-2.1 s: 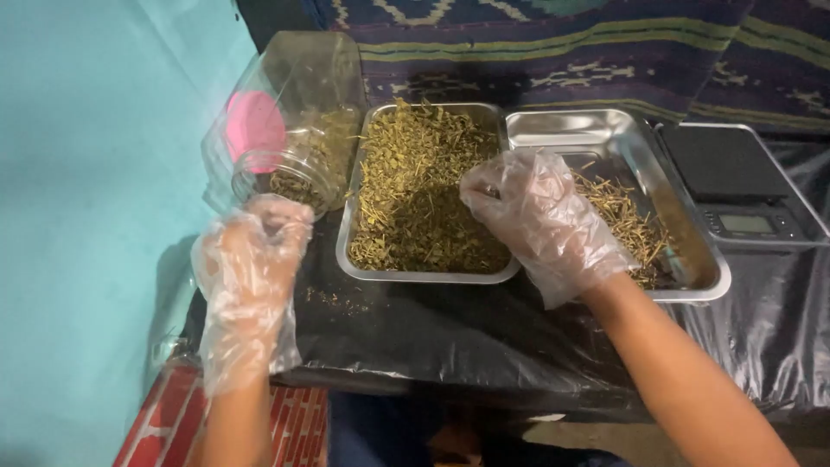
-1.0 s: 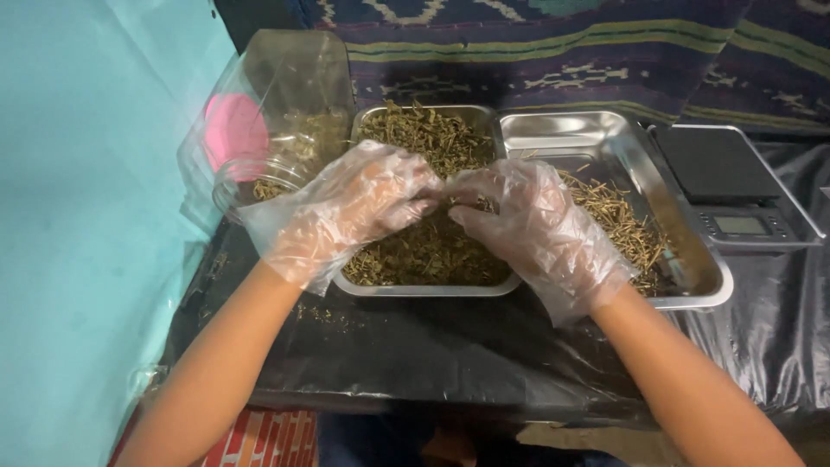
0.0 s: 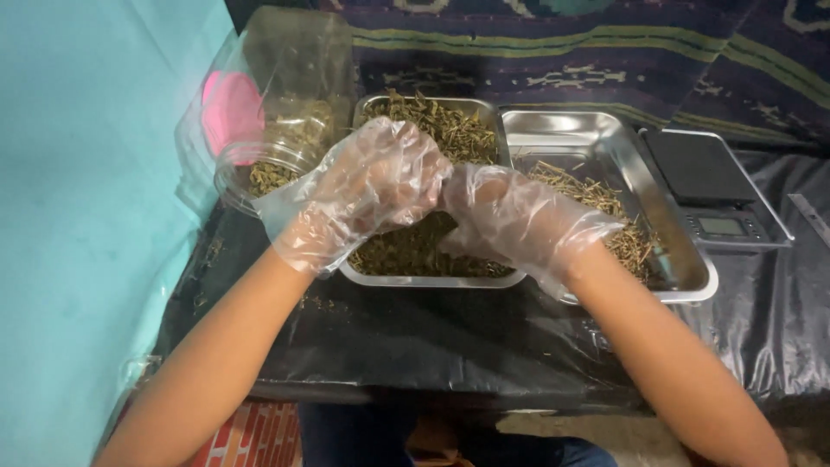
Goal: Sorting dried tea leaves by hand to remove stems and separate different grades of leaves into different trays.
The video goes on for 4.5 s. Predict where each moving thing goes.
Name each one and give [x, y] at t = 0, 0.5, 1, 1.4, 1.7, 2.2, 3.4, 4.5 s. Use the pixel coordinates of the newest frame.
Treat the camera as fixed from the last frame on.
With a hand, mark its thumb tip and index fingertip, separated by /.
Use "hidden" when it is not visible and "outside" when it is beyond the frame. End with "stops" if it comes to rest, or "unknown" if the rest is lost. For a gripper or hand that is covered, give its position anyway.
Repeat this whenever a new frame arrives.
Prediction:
pinch of dried tea leaves with stems: [441, 189] [457, 177] [468, 187] [477, 196] [485, 207] [487, 214] [483, 216] [499, 197]
left hand: [427, 179]/[438, 157] [424, 160]/[448, 159] [437, 193]/[437, 168] [462, 215]/[443, 192] [468, 205]/[453, 209] [449, 172]/[432, 193] [468, 185]/[452, 185] [434, 199]/[434, 195]
right hand: [456, 205]/[449, 157] [473, 181]/[462, 164] [487, 210]/[487, 202] [493, 198]/[486, 200] [501, 199]/[495, 205] [488, 217]/[491, 205] [470, 222]/[481, 215] [495, 203]/[497, 194]

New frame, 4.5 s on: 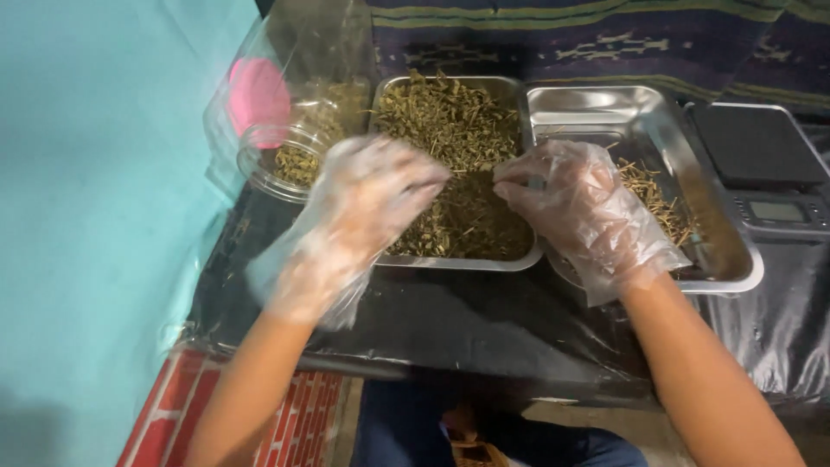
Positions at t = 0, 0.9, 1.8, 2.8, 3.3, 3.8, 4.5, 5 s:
pinch of dried tea leaves with stems: [511, 182] [514, 185] [512, 190] [512, 187] [493, 176] [486, 180] hidden hidden
left hand: [434, 184]/[435, 179] [410, 232]/[400, 220] [313, 193]/[302, 200] [450, 184]/[438, 175] [485, 169]/[473, 171] [436, 147]/[452, 150] [452, 166]/[467, 172] [447, 152]/[434, 152]
right hand: [507, 188]/[510, 179] [502, 191]/[509, 182] [495, 190]/[500, 183] [502, 185]/[506, 178] [503, 183]/[504, 161] [501, 180]/[503, 178] [603, 127]/[603, 131] [451, 211]/[447, 195]

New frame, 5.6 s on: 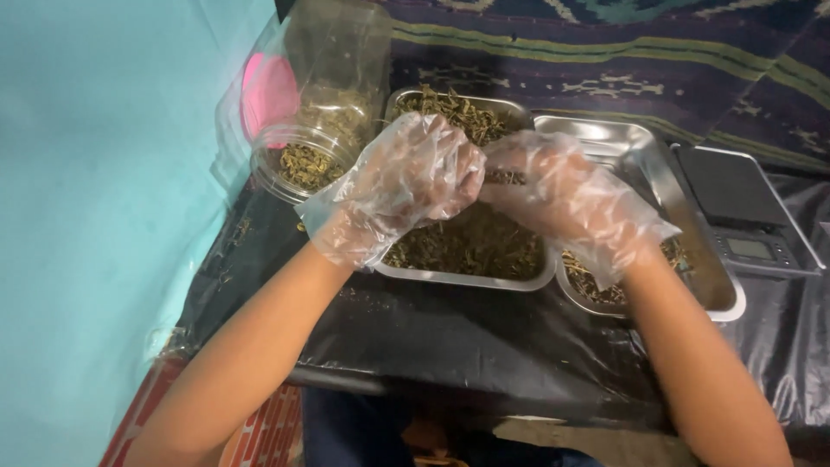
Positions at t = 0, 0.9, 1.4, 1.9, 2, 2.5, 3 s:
left hand: [466, 153]/[463, 149] [444, 143]/[476, 156] [436, 130]/[478, 154] [438, 141]/[476, 167] [440, 140]/[477, 169] [493, 214]/[470, 200] [473, 181]/[468, 168]
right hand: [481, 186]/[480, 164] [522, 242]/[524, 237] [514, 246]/[522, 243] [543, 238]/[496, 244] [489, 245]/[493, 243] [507, 208]/[499, 208] [540, 206]/[532, 200]

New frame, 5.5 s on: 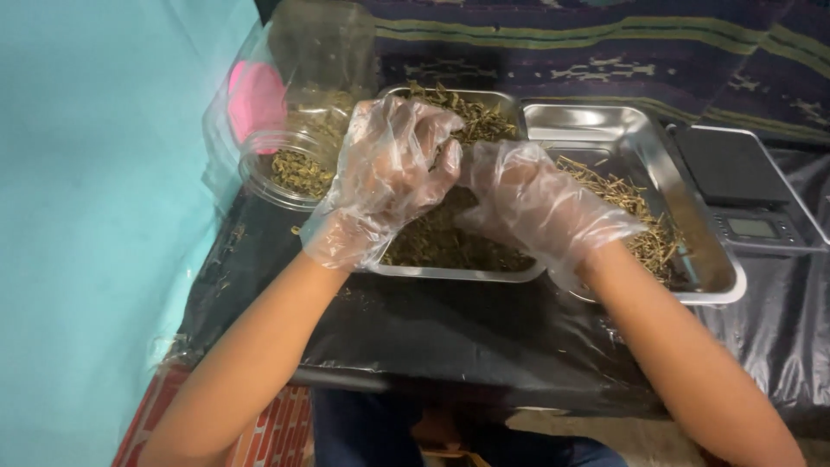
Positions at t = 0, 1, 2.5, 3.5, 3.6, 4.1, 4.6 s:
pinch of dried tea leaves with stems: hidden hidden hidden [504, 151] [505, 150] [500, 159] [479, 173]
left hand: [444, 132]/[464, 129] [453, 172]/[458, 161] [463, 156]/[433, 173] [469, 206]/[472, 197] [415, 224]/[411, 214] [318, 193]/[311, 197] [465, 171]/[461, 160]
right hand: [457, 237]/[458, 175] [480, 206]/[484, 199] [434, 235]/[438, 224] [513, 157]/[519, 166] [514, 154]/[519, 167] [505, 157]/[501, 169] [492, 180]/[487, 173]

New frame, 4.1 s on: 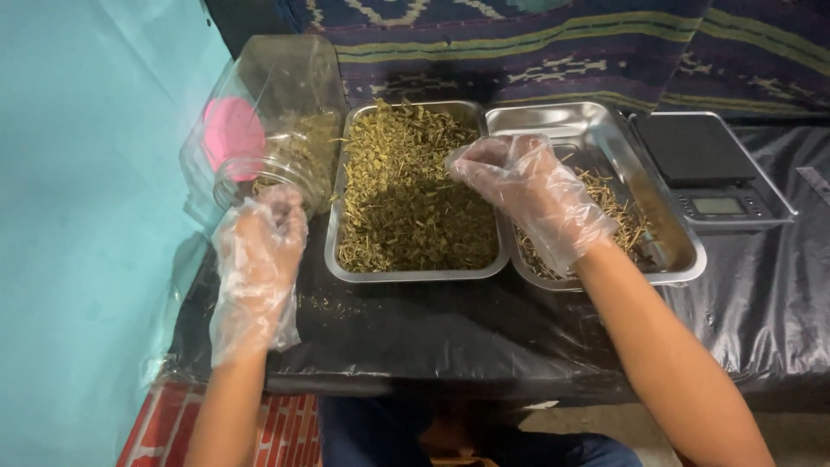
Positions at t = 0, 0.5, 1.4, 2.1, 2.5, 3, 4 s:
pinch of dried tea leaves with stems: [453, 163] [442, 178] [459, 180] [474, 174] stops
left hand: [296, 210]/[291, 214] [427, 177]/[424, 167] [432, 184]/[425, 184] [283, 205]/[282, 219] [305, 210]/[289, 228] [419, 209]/[408, 193] [303, 202]/[296, 208]
right hand: [457, 160]/[456, 172] [454, 184]/[450, 178] [448, 181]/[450, 184] [449, 169]/[452, 177] [456, 170]/[457, 173] [444, 173]/[453, 171] [449, 178]/[457, 178]

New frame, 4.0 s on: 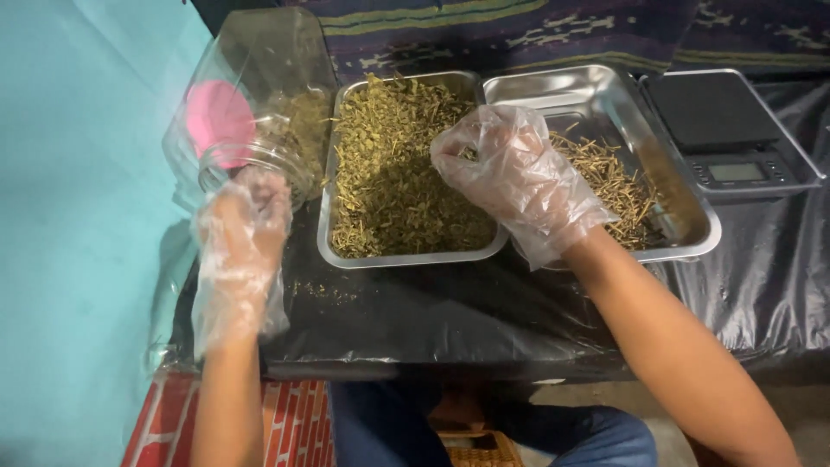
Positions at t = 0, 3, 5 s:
left hand: [288, 189]/[281, 197] [313, 108]/[327, 116] [348, 117]/[352, 133]
right hand: [435, 157]/[444, 157] [392, 216]/[389, 168] [559, 147]/[524, 143]

